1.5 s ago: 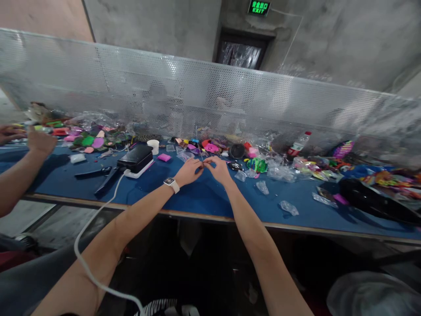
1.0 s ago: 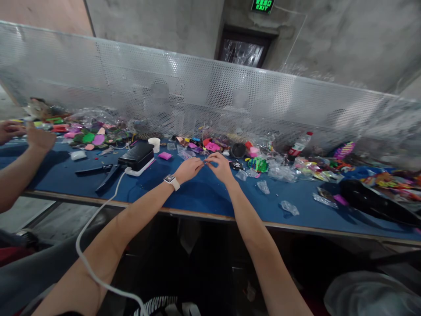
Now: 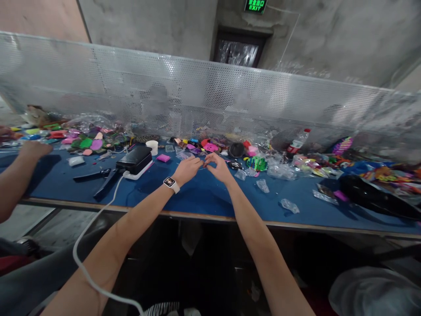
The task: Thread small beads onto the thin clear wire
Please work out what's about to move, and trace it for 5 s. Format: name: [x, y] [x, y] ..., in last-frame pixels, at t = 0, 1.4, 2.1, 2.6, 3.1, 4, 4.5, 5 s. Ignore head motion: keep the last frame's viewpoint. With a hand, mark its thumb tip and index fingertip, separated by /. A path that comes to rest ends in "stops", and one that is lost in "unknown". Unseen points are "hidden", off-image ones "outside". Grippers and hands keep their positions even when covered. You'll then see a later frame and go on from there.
thin clear wire: [204, 162] [203, 162] [207, 178] [207, 174] [206, 174] stops
right hand: [207, 166]/[206, 161] [204, 160]/[203, 163] [206, 155]/[207, 162] [207, 157]/[206, 158] [206, 158]/[207, 159] [206, 154]/[209, 157] [204, 159]/[202, 157] [204, 159]/[205, 157]

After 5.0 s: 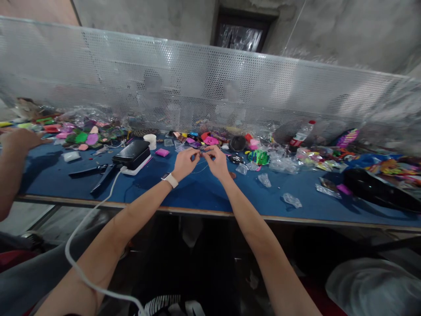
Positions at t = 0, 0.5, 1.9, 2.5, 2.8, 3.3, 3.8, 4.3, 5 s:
black smartphone: [132, 149] [132, 149] [132, 149] [132, 149] [135, 144] [138, 145] [138, 149] [133, 148] [155, 167]
left hand: [198, 154]/[201, 155] [198, 154]/[202, 155] [199, 156]/[203, 156] [192, 150]/[192, 145] [147, 146]/[137, 141] [147, 150]/[135, 144] [144, 159]/[131, 144] [139, 156]/[125, 142] [159, 173]/[150, 155]

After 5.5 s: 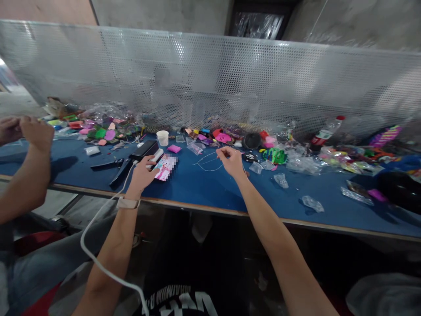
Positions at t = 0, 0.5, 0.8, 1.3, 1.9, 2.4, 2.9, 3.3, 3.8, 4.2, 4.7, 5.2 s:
thin clear wire: [210, 164] [209, 164] [209, 164] [209, 164] [210, 163] [217, 168] stops
left hand: [159, 168]/[155, 157] [160, 169]/[157, 158] [160, 169]/[157, 158] [160, 169]/[157, 159] [170, 175]/[167, 168] [220, 150]/[220, 155] [218, 153]/[218, 157] [216, 154]/[220, 156] [213, 153]/[217, 156] [213, 154]/[217, 156] [213, 155]/[217, 156] [217, 152]/[217, 157]
right hand: [216, 149]/[218, 157] [216, 149]/[217, 157] [216, 149]/[217, 157] [216, 149]/[217, 157] [217, 149]/[218, 156] [225, 145]/[223, 151] [221, 149]/[220, 153] stops

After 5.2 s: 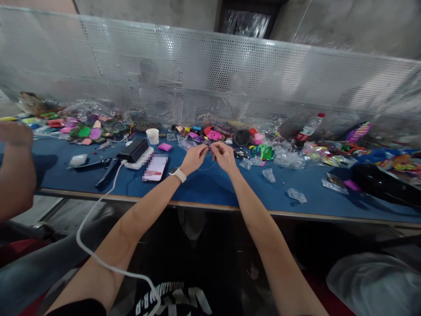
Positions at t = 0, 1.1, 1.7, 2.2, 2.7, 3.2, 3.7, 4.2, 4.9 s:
right hand: [211, 145]/[210, 150] [210, 149]/[206, 147] [208, 151]/[207, 147] [206, 153]/[207, 151] [207, 150]/[211, 156] [210, 147]/[211, 149] [210, 147]/[209, 150] [213, 143]/[214, 146] [208, 148]/[208, 147]

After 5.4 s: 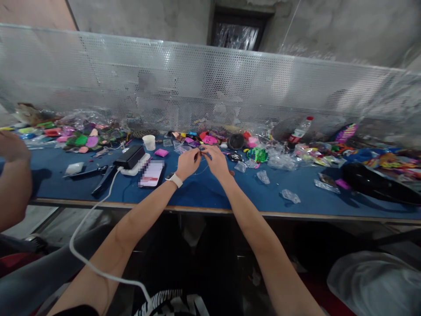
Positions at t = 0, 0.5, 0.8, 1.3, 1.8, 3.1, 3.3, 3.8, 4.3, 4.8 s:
left hand: [199, 154]/[201, 157] [200, 155]/[201, 158] [200, 155]/[201, 159] [201, 156]/[202, 158] [202, 156]/[202, 159] [205, 158]/[205, 160] [206, 159]/[206, 161] [203, 156]/[204, 158] [204, 157]/[204, 160] [200, 155]/[201, 158]
right hand: [203, 153]/[199, 153] [203, 155]/[204, 151] [206, 159]/[202, 151] [202, 159]/[204, 160] [205, 152]/[207, 158] [208, 152]/[209, 154] [212, 149]/[210, 154] [206, 153]/[206, 152] [204, 151]/[209, 160] [203, 156]/[200, 156]

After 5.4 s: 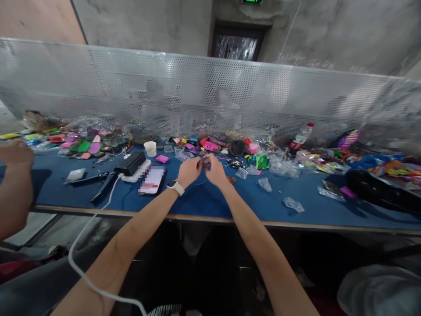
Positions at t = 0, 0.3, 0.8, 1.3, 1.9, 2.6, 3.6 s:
right hand: [208, 169]/[202, 159] [204, 167]/[201, 162] [202, 160]/[204, 166] [207, 156]/[207, 166] [203, 158]/[204, 166] [204, 162]/[201, 161] [202, 168]/[202, 164]

